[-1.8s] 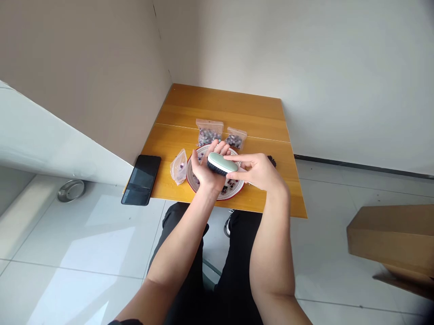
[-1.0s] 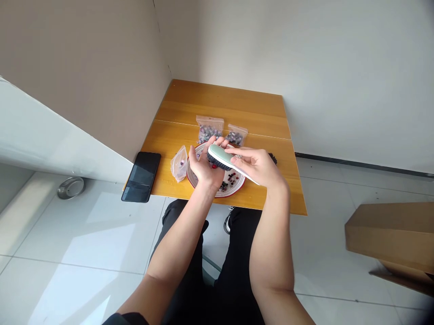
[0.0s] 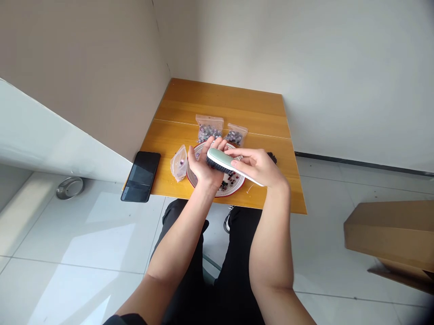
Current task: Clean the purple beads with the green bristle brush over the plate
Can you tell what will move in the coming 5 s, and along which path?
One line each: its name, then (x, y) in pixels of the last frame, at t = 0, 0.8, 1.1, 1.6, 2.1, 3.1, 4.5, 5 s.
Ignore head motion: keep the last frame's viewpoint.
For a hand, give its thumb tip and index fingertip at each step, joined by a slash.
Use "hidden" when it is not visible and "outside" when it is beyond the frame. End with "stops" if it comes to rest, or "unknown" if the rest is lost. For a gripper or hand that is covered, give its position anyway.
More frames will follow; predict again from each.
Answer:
right hand: (231, 163)/(222, 154) (231, 162)/(224, 153) (228, 163)/(224, 156) (230, 161)/(228, 159) (232, 164)/(230, 162) (227, 163)/(226, 161) stops

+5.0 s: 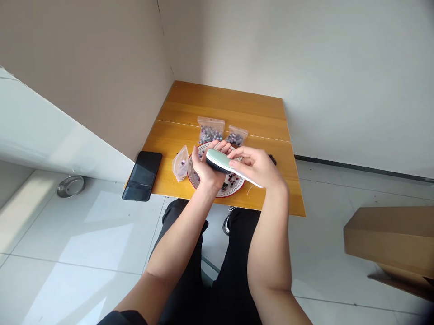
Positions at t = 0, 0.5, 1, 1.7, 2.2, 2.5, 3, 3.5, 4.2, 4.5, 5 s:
green and white bristle brush: (228, 165) (224, 160) (230, 160) (229, 163) (233, 162) (233, 164) (231, 162) (234, 161) (264, 143) (262, 154) (258, 155)
right hand: (229, 163)/(227, 160) (228, 160)/(225, 157) (231, 161)/(228, 157) (228, 163)/(221, 155) (230, 161)/(222, 152) (230, 165)/(222, 156) (230, 163)/(222, 153) (231, 162)/(224, 152) (264, 142)/(262, 135) (261, 147)/(259, 145) (269, 152)/(268, 146)

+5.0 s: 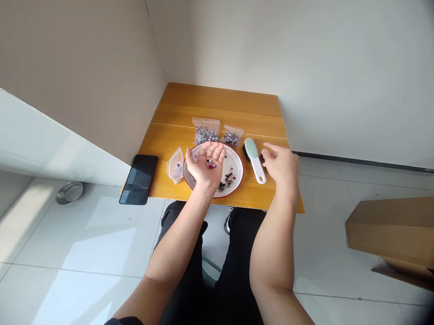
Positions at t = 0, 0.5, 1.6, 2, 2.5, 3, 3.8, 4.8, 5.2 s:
small black cloth: (262, 158) (266, 161) (207, 171) (205, 171) (204, 164) (201, 168) (199, 172) (196, 170) (200, 171)
left hand: (187, 147)/(208, 144) (188, 147)/(207, 146) (193, 147)/(215, 140) (190, 147)/(212, 138) (188, 145)/(210, 137) (191, 147)/(214, 140) (192, 147)/(215, 140) (188, 145)/(209, 138) (190, 146)/(212, 139)
right hand: (265, 150)/(263, 144) (262, 164)/(262, 157) (213, 170)/(207, 165) (213, 169)/(207, 163) (220, 158)/(215, 149) (213, 163)/(206, 159) (212, 168)/(206, 164) (223, 162)/(217, 156) (219, 164)/(213, 159)

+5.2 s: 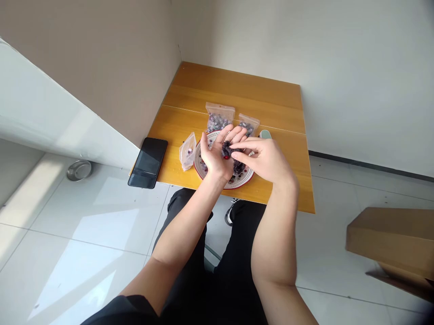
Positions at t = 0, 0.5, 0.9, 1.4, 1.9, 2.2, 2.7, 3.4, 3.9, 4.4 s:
left hand: (205, 132)/(229, 126) (206, 133)/(230, 126) (208, 132)/(233, 127) (206, 132)/(233, 127) (212, 133)/(233, 128) (221, 135)/(232, 124) (220, 135)/(232, 126) (223, 135)/(235, 129) stops
right hand: (234, 154)/(228, 148) (232, 156)/(227, 151) (232, 154)/(226, 149) (231, 157)/(227, 153) (231, 160)/(227, 157) (230, 154)/(227, 155) (232, 156)/(228, 154) (229, 157)/(224, 150) stops

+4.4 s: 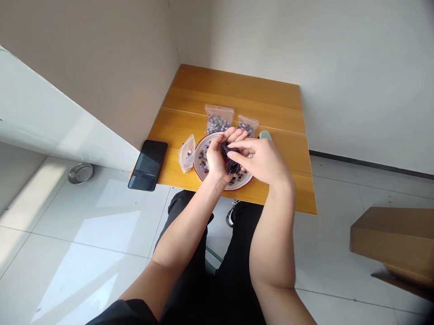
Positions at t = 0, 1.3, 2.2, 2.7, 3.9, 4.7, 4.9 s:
left hand: (224, 134)/(233, 130) (227, 133)/(233, 128) (222, 134)/(233, 130) (220, 134)/(233, 131) (213, 132)/(227, 127) stops

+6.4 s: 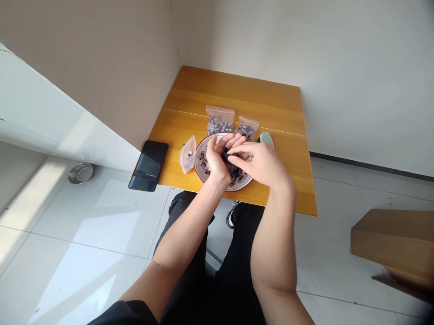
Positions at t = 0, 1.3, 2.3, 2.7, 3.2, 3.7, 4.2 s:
right hand: (230, 158)/(227, 159) (229, 157)/(226, 161) (232, 155)/(227, 158) (232, 151)/(225, 149) (229, 152)/(222, 152) (230, 152)/(223, 149) (231, 153)/(224, 149)

